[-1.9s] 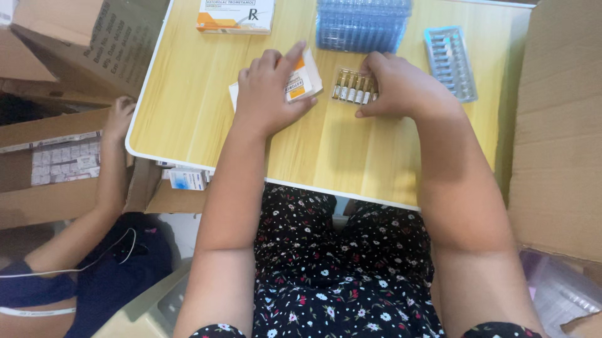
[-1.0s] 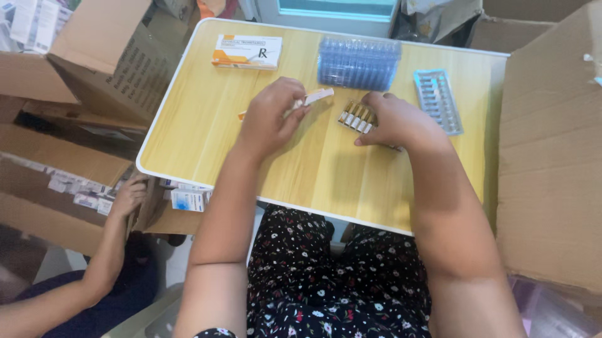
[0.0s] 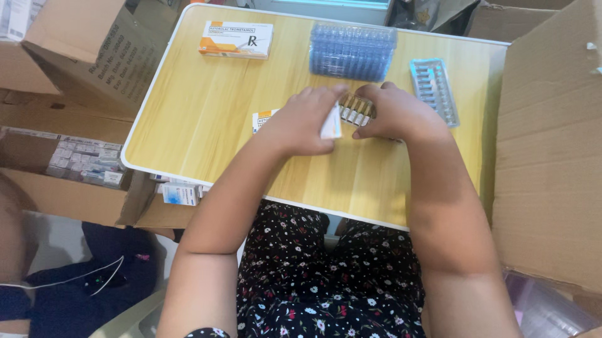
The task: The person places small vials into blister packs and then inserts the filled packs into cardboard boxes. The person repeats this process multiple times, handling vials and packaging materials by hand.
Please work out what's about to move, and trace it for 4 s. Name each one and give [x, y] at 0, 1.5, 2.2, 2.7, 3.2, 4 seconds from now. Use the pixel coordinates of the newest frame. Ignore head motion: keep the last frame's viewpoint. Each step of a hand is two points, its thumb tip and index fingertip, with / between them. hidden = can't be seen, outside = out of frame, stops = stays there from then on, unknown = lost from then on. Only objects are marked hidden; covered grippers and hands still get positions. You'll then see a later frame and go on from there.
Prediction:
white and orange medicine box: [296, 124] [308, 114] [312, 105] [315, 100] [326, 91] [340, 99]
blister tray filled with amber vials: [357, 110] [359, 112] [348, 98] hidden hidden hidden
left hand: [333, 140]/[345, 85] [331, 140]/[340, 68] [341, 124]/[333, 57] [298, 85]/[305, 51] [305, 77]/[295, 47] [318, 95]/[329, 80]
right hand: [358, 140]/[360, 94] [353, 119]/[361, 80] [356, 75]/[344, 78] [340, 89]/[346, 53] [341, 78]/[343, 58] [363, 67]/[380, 58]

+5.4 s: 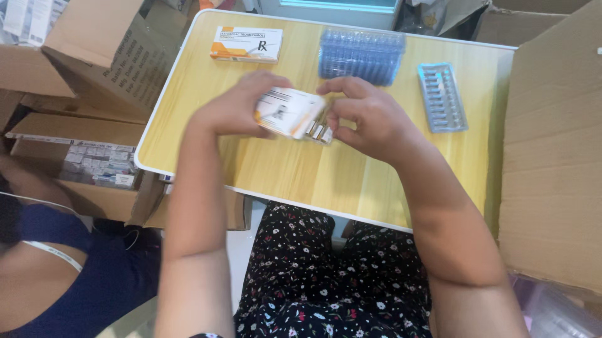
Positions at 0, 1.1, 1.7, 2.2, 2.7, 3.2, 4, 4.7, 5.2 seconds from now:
white and orange medicine box: [290, 113] [271, 102] [330, 57] [327, 83] [316, 55] [298, 79] [211, 87] [207, 106] [207, 106]
blister tray filled with amber vials: [320, 131] [301, 138] [307, 134] [307, 134] [307, 134] [307, 134] [307, 134] [307, 134] [297, 132]
folded white paper leaflet: hidden hidden hidden hidden hidden [344, 114] [297, 109] [306, 131] [258, 98]
left hand: [271, 138]/[287, 89] [253, 137]/[267, 66] [257, 127]/[219, 10] [209, 95]/[163, 6] [307, 70]/[251, 4] [285, 60]/[254, 19] [178, 68]/[180, 51] [291, 150]/[277, 134] [253, 128]/[239, 103]
right hand: [335, 128]/[337, 124] [313, 121]/[302, 99] [364, 73]/[356, 56] [377, 56]/[366, 38] [351, 81]/[350, 59] [309, 135]/[307, 100] [328, 111]/[329, 107] [323, 118]/[323, 113] [308, 152]/[311, 87]

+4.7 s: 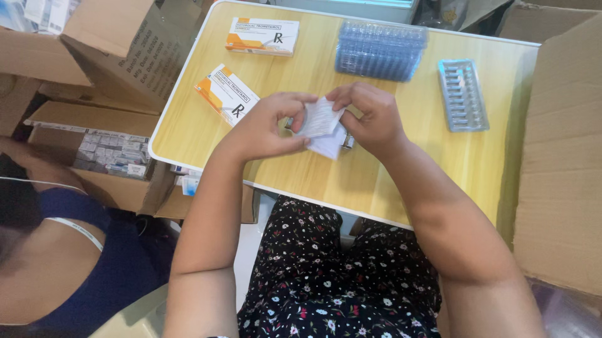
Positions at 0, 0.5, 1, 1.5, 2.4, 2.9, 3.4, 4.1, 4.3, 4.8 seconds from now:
white and orange medicine box: [229, 96] [229, 96] [229, 96] [229, 96] [229, 96] [229, 96] [230, 99] [222, 100] [226, 98] [261, 103]
blister tray filled with amber vials: [346, 140] [313, 125] [341, 97] [349, 110] [357, 90] [366, 98] [385, 80] [371, 89] [370, 90] [356, 102]
folded white paper leaflet: [322, 125] [275, 90] [298, 100] [313, 109] [316, 104] [326, 104] [344, 70] [334, 84] [332, 89] [322, 109]
left hand: [306, 143]/[292, 126] [269, 120]/[255, 94] [293, 130]/[284, 103] [306, 110]/[300, 84] [312, 110]/[301, 73] [320, 109]/[314, 68] [256, 133]/[252, 100] [255, 134]/[263, 119] [258, 119]/[266, 107] [297, 107]/[292, 93]
right hand: [339, 112]/[340, 108] [322, 147]/[328, 80] [348, 120]/[353, 69] [337, 135]/[332, 69] [347, 101]/[358, 77] [351, 105]/[348, 84] [366, 79]/[366, 66] [356, 87]/[358, 76] [353, 92]/[355, 79] [344, 107]/[344, 91]

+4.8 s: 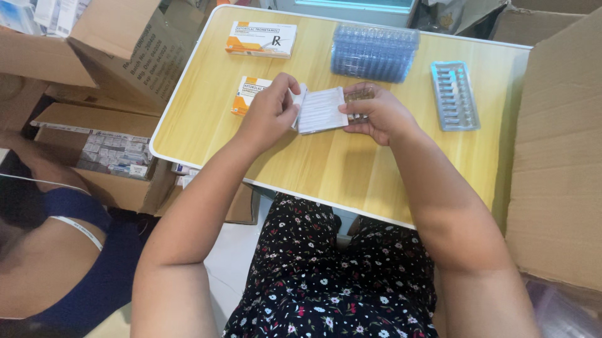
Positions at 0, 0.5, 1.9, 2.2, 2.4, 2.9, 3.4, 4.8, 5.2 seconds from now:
white and orange medicine box: [263, 99] [271, 105] [356, 92] [358, 100] [360, 100] [360, 103] [357, 94] [277, 31] [282, 26]
white and orange medicine box: [261, 39] [261, 39] [261, 39] [261, 39] [261, 39] [261, 39] [261, 39] [261, 39] [292, 40]
left hand: [298, 108]/[293, 93] [310, 107]/[309, 92] [343, 85]/[323, 41] [343, 89]/[337, 66] [348, 95]/[334, 69] [348, 98]/[343, 79] [334, 86]/[330, 72] [247, 22]/[239, 24] [303, 58]/[260, 16]
right hand: [344, 108]/[344, 93] [346, 105]/[354, 90] [359, 85]/[377, 53] [361, 90]/[372, 70] [377, 79]/[378, 66] [369, 90]/[371, 84] [374, 86]/[377, 62] [346, 115]/[342, 109] [345, 116]/[340, 109]

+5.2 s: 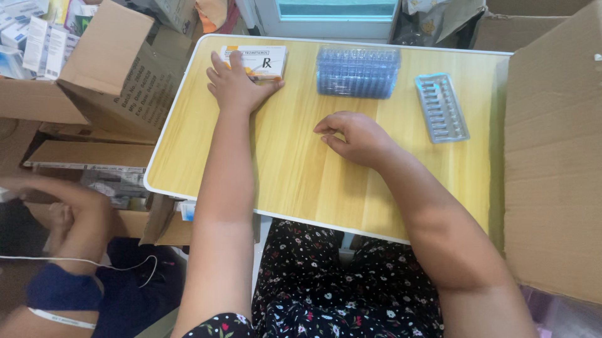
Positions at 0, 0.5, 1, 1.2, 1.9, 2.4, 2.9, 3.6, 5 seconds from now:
white and orange medicine box: [254, 61] [247, 61] [241, 56] [231, 54] [257, 53] stops
white and orange medicine box: [262, 78] [253, 80] [248, 76] [243, 75] [257, 70] stops
empty clear blister tray: [441, 108] [441, 108] [441, 108] [441, 108] [441, 108] [441, 108] [441, 108] [447, 112] [423, 99]
left hand: [280, 86]/[233, 52] [273, 81]/[233, 53] [272, 84]/[228, 51] [265, 75]/[212, 36] [574, 215]/[592, 196] outside [581, 295]/outside [455, 132]/[475, 122] [436, 103]/[439, 82]
right hand: [325, 139]/[320, 132] [326, 143]/[322, 134] [329, 146]/[324, 137] [325, 150]/[318, 138] [518, 322]/[519, 287] outside outside outside [447, 95]/[454, 74]

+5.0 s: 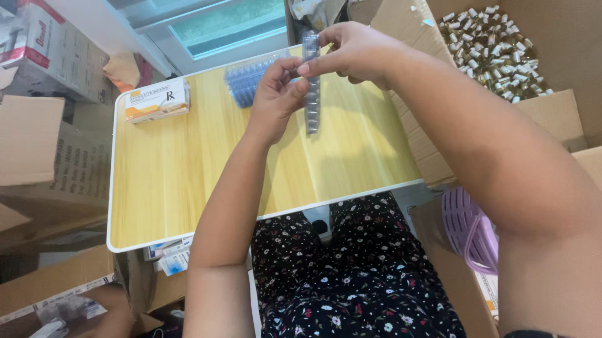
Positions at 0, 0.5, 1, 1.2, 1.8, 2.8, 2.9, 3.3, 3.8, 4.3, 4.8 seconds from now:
empty clear blister tray: [311, 83] [313, 102] [310, 118] [307, 120] [311, 109] [305, 100] [298, 104] [299, 118] [294, 123] stops
handful of small amber vials: hidden [334, 96] [330, 100] [328, 101] [327, 101] hidden hidden hidden [315, 113] [321, 115] [323, 114]
left hand: [305, 83]/[303, 64] [301, 108]/[304, 88] [304, 125]/[306, 101] [302, 126]/[301, 111] [299, 127]/[294, 124] [307, 126]/[303, 118] [304, 121]/[301, 115] [306, 123]/[292, 114] [295, 116]/[274, 87] [295, 116]/[290, 92] [297, 117]/[295, 111]
right hand: [304, 73]/[312, 54] [311, 86]/[308, 79] [310, 108]/[305, 101] [311, 110]/[307, 99] [313, 114]/[308, 95] [312, 114]/[302, 90] [311, 109]/[303, 86] [306, 112]/[300, 92] [302, 132]/[295, 83] [304, 131]/[295, 89] [304, 126]/[296, 89]

